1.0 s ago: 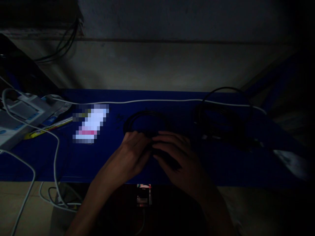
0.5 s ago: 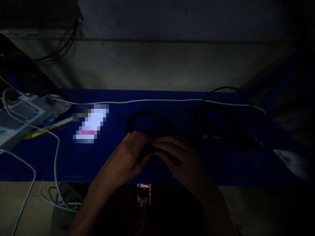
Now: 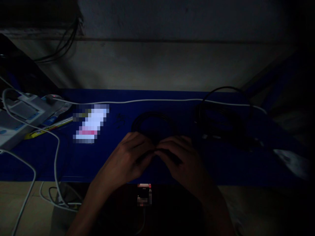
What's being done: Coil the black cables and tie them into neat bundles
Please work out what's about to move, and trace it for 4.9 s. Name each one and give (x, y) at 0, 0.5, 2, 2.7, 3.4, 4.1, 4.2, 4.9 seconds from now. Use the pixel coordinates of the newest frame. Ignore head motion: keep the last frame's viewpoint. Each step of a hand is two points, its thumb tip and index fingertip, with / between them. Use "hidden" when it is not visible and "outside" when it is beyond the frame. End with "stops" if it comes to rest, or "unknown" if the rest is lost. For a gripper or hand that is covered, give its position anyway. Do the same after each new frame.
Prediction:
left hand: (155, 155)/(157, 152) (153, 154)/(157, 155) (151, 150)/(154, 151) (150, 149)/(153, 150) (152, 151)/(156, 150) (155, 156)/(156, 150) stops
right hand: (158, 150)/(156, 151) (162, 147)/(159, 146) (156, 155)/(153, 154) (157, 158)/(149, 156) (155, 158)/(150, 156) (159, 154)/(154, 154) stops

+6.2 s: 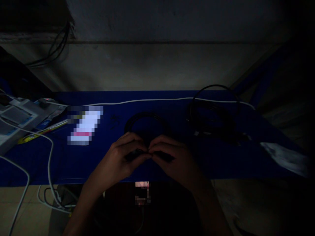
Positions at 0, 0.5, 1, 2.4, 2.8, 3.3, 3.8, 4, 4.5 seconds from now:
left hand: (150, 156)/(150, 153) (147, 153)/(148, 153) (148, 157)/(152, 156) (144, 153)/(146, 154) (145, 150)/(146, 151) (150, 158)/(147, 152) (147, 153)/(148, 153) (148, 153)/(148, 153) (145, 151)/(147, 152)

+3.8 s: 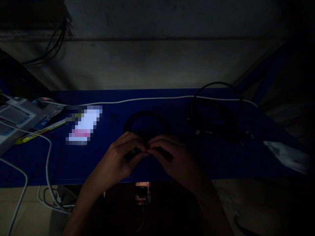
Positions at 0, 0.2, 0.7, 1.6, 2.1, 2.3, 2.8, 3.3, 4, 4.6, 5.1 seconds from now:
left hand: (147, 153)/(148, 153) (147, 153)/(148, 153) (145, 151)/(146, 152) (144, 152)/(146, 152) (146, 160)/(147, 156) (146, 159)/(147, 156) (144, 158)/(146, 156) (143, 156)/(143, 156) (143, 160)/(147, 158) (149, 164)/(152, 157) (145, 160)/(149, 158)
right hand: (151, 150)/(148, 150) (151, 149)/(148, 149) (148, 154)/(147, 152) (148, 157)/(143, 161) (149, 157)/(143, 162) (149, 158)/(145, 160) (147, 158)/(145, 156) (149, 158)/(145, 160) (148, 160)/(146, 161) (151, 156)/(151, 158) (147, 158)/(146, 156)

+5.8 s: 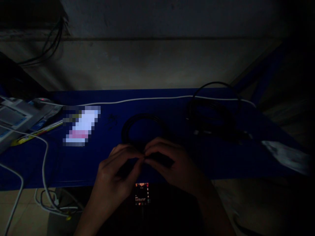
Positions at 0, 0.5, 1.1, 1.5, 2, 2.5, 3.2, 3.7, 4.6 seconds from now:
left hand: (142, 161)/(145, 159) (142, 161)/(145, 160) (143, 162)/(146, 161) (141, 160)/(143, 160) (142, 161)/(145, 160) (145, 162)/(146, 159) (143, 161)/(147, 158) (146, 161)/(149, 158) (147, 164)/(153, 160)
right hand: (147, 161)/(144, 157) (148, 159)/(145, 160) (151, 162)/(147, 159) (150, 162)/(147, 161) (150, 161)/(147, 161) (150, 159)/(146, 157) (148, 159)/(148, 157) (149, 158)/(149, 161) (147, 169)/(148, 168)

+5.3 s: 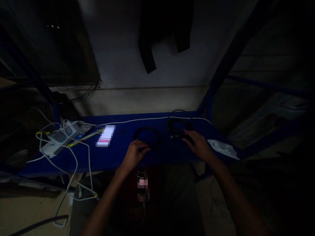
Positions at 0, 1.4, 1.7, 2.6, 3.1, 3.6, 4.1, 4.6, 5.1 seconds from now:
coiled black cable: (147, 138) (153, 135) (154, 134) (153, 132) (152, 135) stops
loosely looped black cable: (180, 123) hidden (192, 126) (215, 96) (214, 113) (132, 186) (135, 192) (132, 193) (133, 189)
left hand: (151, 149)/(151, 148) (155, 144)/(154, 141) (155, 145)/(154, 141) (155, 141)/(153, 137) (147, 159)/(153, 135) (120, 174)/(129, 151) (128, 167)/(144, 173) (111, 163)/(120, 171) (113, 160)/(117, 154)

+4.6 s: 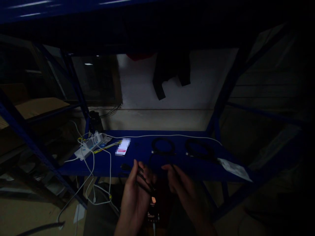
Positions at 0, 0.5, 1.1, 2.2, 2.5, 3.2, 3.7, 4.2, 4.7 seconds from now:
loosely looped black cable: (150, 182) (149, 184) (157, 188) (149, 159) (151, 159) (153, 167) (153, 155) (153, 156) (161, 153)
left hand: (138, 158)/(142, 165) (135, 161)/(138, 156) (164, 205)/(157, 164) (146, 144)/(139, 159) (150, 149)/(141, 160) (164, 191)/(156, 186) (162, 173)/(156, 170) (162, 175)/(156, 167) (169, 172)/(163, 164)

